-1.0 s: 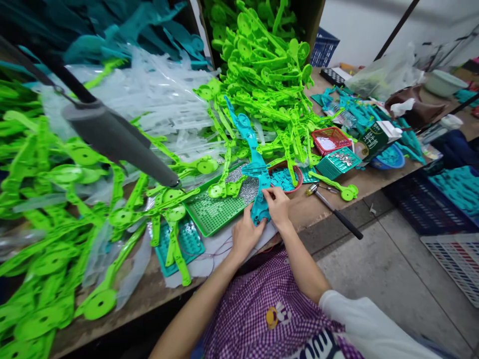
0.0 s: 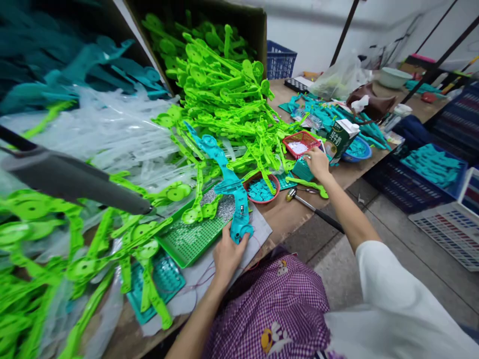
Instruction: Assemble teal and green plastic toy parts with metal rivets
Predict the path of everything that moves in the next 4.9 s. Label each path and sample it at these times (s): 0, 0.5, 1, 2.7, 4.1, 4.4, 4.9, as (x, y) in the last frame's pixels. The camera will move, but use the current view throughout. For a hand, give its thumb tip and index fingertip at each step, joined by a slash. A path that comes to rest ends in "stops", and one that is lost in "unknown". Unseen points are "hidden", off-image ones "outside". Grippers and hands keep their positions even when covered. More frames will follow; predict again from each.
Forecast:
teal plastic bow-shaped toy body: (230, 183) (229, 183) (229, 182) (320, 167) (257, 231) stops
thin red string: (196, 289) (196, 289) (196, 289) hidden (239, 237) (246, 212) (247, 229)
right hand: (305, 154)/(303, 155) (254, 202)/(250, 203) (243, 209)/(240, 209) (308, 184)/(284, 178) (233, 260)/(235, 259) (255, 203)/(256, 201) (278, 235)/(270, 235)

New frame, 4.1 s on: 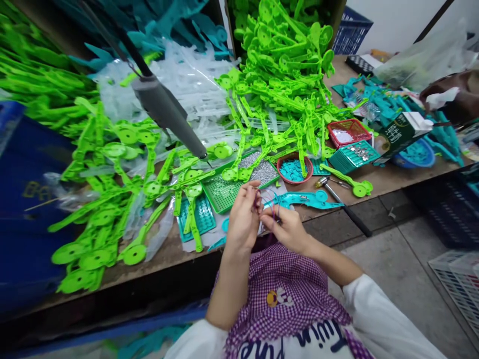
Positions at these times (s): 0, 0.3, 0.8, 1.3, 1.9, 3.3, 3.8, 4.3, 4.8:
thin red string: (266, 203) (276, 185) (273, 200) (284, 207) (297, 234) (286, 209) (284, 208) stops
left hand: (258, 186)/(259, 186) (272, 198)/(270, 192) (255, 191)/(253, 186) (248, 210)/(245, 206) (244, 216)/(262, 209) (277, 220)/(273, 216) (277, 210)/(272, 211) (281, 206)/(278, 209) (278, 206)/(278, 208)
right hand: (261, 218)/(261, 219) (287, 178)/(288, 177) (304, 211)/(296, 210) (339, 231)/(327, 216) (258, 240)/(255, 239) (296, 210)/(296, 218) (293, 202)/(293, 206) (293, 208)/(296, 211) (289, 208)/(292, 213)

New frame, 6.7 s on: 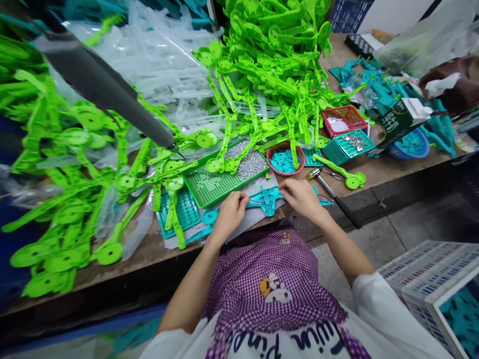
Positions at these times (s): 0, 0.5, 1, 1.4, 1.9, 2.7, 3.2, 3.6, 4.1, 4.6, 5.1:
thin red string: (263, 195) (256, 199) (256, 203) (255, 203) (257, 203) (245, 194) (209, 209) (212, 210) (207, 212) (202, 212) (194, 228)
left hand: (247, 201)/(247, 205) (241, 206)/(239, 210) (242, 205)/(241, 209) (242, 206)/(240, 211) (243, 210)/(241, 214) (215, 206)/(214, 208) (150, 224)/(143, 231) (139, 230)/(135, 236) (108, 204)/(125, 232) (141, 226)/(135, 222) (138, 246)/(145, 246)
right hand: (282, 195)/(278, 194) (271, 197)/(267, 197) (275, 203)/(265, 206) (276, 203)/(266, 207) (276, 206)/(266, 207) (283, 190)/(274, 187) (287, 209)/(285, 181) (285, 205)/(284, 186) (286, 205)/(285, 189) (287, 206)/(288, 191) (283, 203)/(282, 189)

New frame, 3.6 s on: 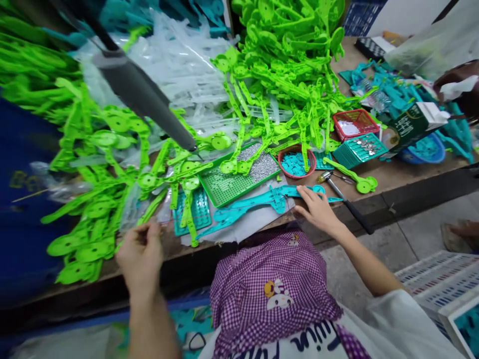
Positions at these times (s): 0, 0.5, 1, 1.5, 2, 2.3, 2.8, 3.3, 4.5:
teal plastic bow-shaped toy body: (277, 198) (279, 200) (280, 201) (274, 203) (264, 203) (264, 203) (265, 206) (266, 206) (269, 204)
thin red string: (225, 206) (220, 209) (214, 209) (205, 223) (198, 230) (162, 220) hidden hidden hidden
left hand: (160, 222)/(155, 227) (136, 196)/(149, 223) (161, 219)/(155, 215) (160, 237)/(165, 238) (182, 241)/(191, 241) (153, 233)/(158, 230) (117, 176)/(118, 169) (144, 154)/(142, 152) (188, 210)/(179, 198)
right hand: (296, 205)/(294, 187) (296, 205)/(296, 189) (297, 206)/(298, 191) (296, 203)/(295, 189) (212, 236)/(213, 237) (183, 220)/(183, 220) (223, 216)/(219, 214) (229, 216)/(223, 214) (248, 256)/(237, 228)

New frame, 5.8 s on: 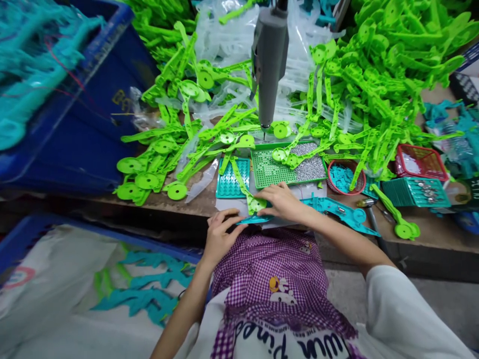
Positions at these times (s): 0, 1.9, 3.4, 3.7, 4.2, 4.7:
green plastic arm with disc end: (247, 191) (267, 189) stops
green plastic arm with disc end: hidden (301, 136) (365, 223) (360, 212) (361, 209) (361, 213)
small hammer with black handle: (379, 237) (379, 237) (430, 236) (427, 241) stops
left hand: (244, 223)/(244, 219) (300, 134)/(296, 141) (362, 243)/(362, 227) (362, 234)/(358, 217) (348, 231)/(357, 208) (346, 230)/(353, 211)
right hand: (257, 215)/(254, 199) (314, 221)/(304, 214) (419, 229)/(417, 225) (374, 208)/(367, 202) (362, 202)/(358, 198) (360, 212)/(354, 205)

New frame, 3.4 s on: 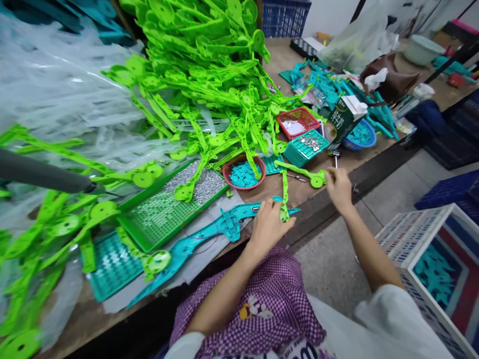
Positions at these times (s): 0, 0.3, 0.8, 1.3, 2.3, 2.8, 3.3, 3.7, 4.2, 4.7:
thin red string: (208, 243) (208, 243) (208, 243) (208, 243) (208, 243) (221, 233) (129, 289) (122, 331) (155, 263) (138, 281)
green plastic arm with disc end: (142, 255) (142, 255) (142, 255) (142, 255) (142, 255) (142, 255) (118, 267) (107, 274) (112, 275) (110, 295)
green plastic arm with disc end: (285, 199) (280, 191) (280, 187) (281, 191) (278, 190) stops
left hand: (292, 218)/(285, 205) (290, 209)/(280, 197) (280, 214)/(275, 191) (279, 214)/(275, 194) (281, 216)/(274, 193) (216, 250)/(220, 243) (97, 314)/(117, 308) (120, 340)/(135, 341) (160, 282)/(150, 273) (121, 317)/(112, 306)
right hand: (324, 174)/(323, 170) (286, 181)/(281, 179) (279, 181)/(275, 179) (277, 192)/(273, 188) (283, 193)/(270, 190) (239, 205)/(228, 200) (119, 287)/(90, 291) outside/(93, 349) (132, 266)/(144, 262) (126, 284)/(136, 285)

